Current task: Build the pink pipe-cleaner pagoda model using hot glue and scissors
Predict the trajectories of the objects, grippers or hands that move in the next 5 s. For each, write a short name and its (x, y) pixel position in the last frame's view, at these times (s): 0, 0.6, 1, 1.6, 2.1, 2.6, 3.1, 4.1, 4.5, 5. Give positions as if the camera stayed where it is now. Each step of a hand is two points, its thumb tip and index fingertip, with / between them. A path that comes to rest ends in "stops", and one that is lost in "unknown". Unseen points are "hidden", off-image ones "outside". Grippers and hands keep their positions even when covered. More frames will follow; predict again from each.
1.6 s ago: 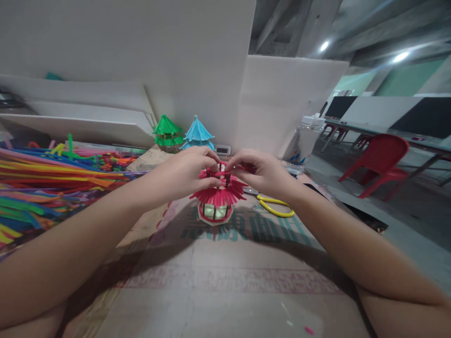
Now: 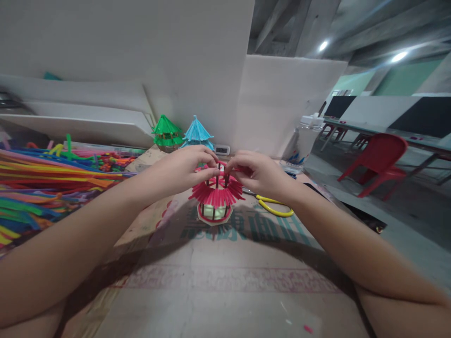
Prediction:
left hand: (224, 170)/(217, 176) (214, 172)/(217, 175) (216, 173)/(218, 176) (214, 174)/(217, 177) (214, 174)/(216, 176) (215, 173)/(218, 175) (215, 173)/(217, 174) (222, 167)/(224, 169) (217, 181)/(218, 171) (224, 182)/(225, 167)
right hand: (235, 172)/(225, 177) (233, 173)/(224, 176) (233, 174)/(227, 175) (232, 173)/(224, 177) (231, 171)/(223, 175) (233, 171)/(224, 176) (232, 171)/(225, 175) (234, 165)/(232, 168) (235, 167)/(226, 172) (236, 170)/(227, 173)

